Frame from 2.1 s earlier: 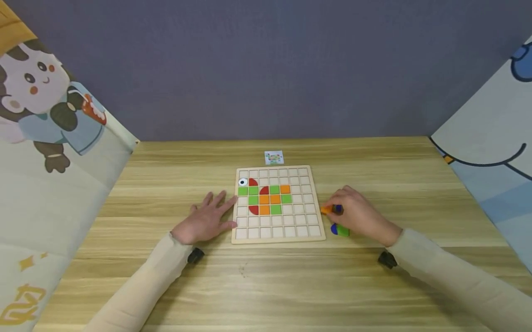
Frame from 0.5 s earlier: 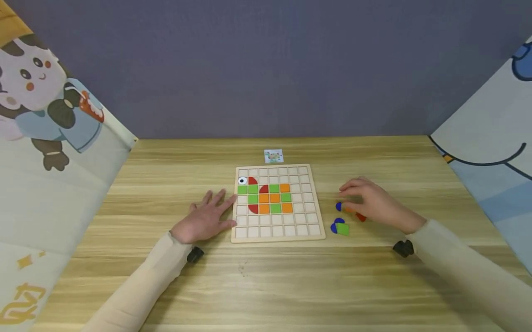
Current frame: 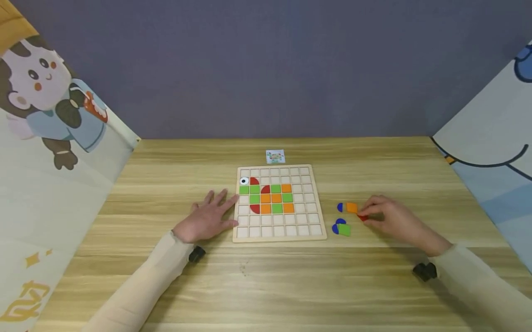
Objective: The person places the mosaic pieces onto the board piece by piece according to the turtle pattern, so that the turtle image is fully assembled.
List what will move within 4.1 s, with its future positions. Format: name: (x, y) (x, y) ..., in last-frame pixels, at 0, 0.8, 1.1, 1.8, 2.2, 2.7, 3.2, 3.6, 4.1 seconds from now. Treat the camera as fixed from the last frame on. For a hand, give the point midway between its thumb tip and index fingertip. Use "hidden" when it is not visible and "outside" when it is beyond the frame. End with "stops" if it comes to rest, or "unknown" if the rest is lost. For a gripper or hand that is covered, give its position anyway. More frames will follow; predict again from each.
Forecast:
red quarter-circle tile: (363, 217) (369, 212) (353, 197) (296, 187) stops
right hand: (365, 221) (369, 215) (353, 202) (297, 192) (297, 190) (299, 192) (310, 190) (346, 203) (360, 218)

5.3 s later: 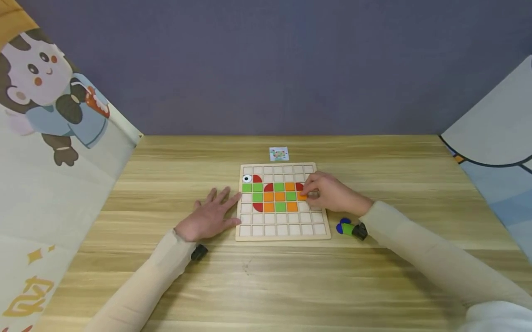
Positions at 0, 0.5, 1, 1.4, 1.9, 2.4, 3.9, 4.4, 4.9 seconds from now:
green square tile: (347, 229) (347, 229) (347, 229) (348, 231) (344, 226) (306, 208) stops
blue semicircle tile: (339, 229) (339, 229) (339, 229) (339, 229) (339, 229) (339, 229) (338, 232) (335, 232) (275, 218)
right hand: (307, 200) (308, 200) (350, 225) (356, 241) (350, 234) (313, 214) (345, 238) (336, 238) (276, 224)

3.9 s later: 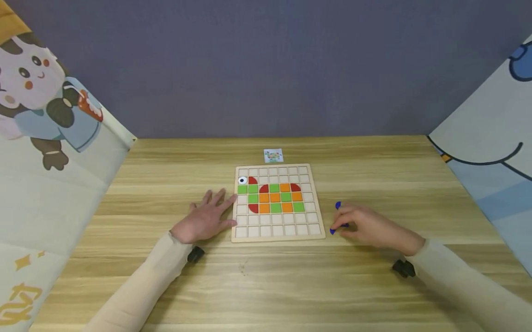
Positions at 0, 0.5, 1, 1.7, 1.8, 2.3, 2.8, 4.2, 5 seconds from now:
blue semicircle tile: (332, 231) (329, 230) (271, 218) (264, 221) stops
blue semicircle tile: (345, 225) (345, 225) (345, 225) (345, 225) (345, 225) (345, 225) (345, 225) (301, 219) (301, 219)
right hand: (340, 236) (330, 236) (272, 224) (266, 225) (268, 220) (320, 206) (348, 233) (307, 218) (340, 205)

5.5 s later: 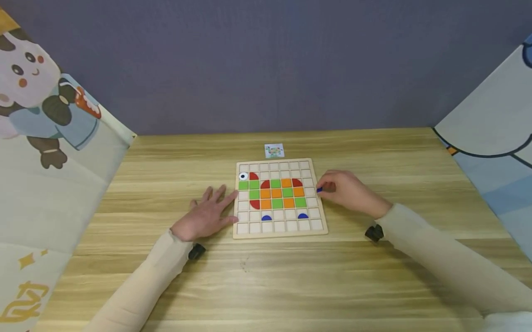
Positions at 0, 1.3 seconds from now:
right hand: (320, 194) (312, 186)

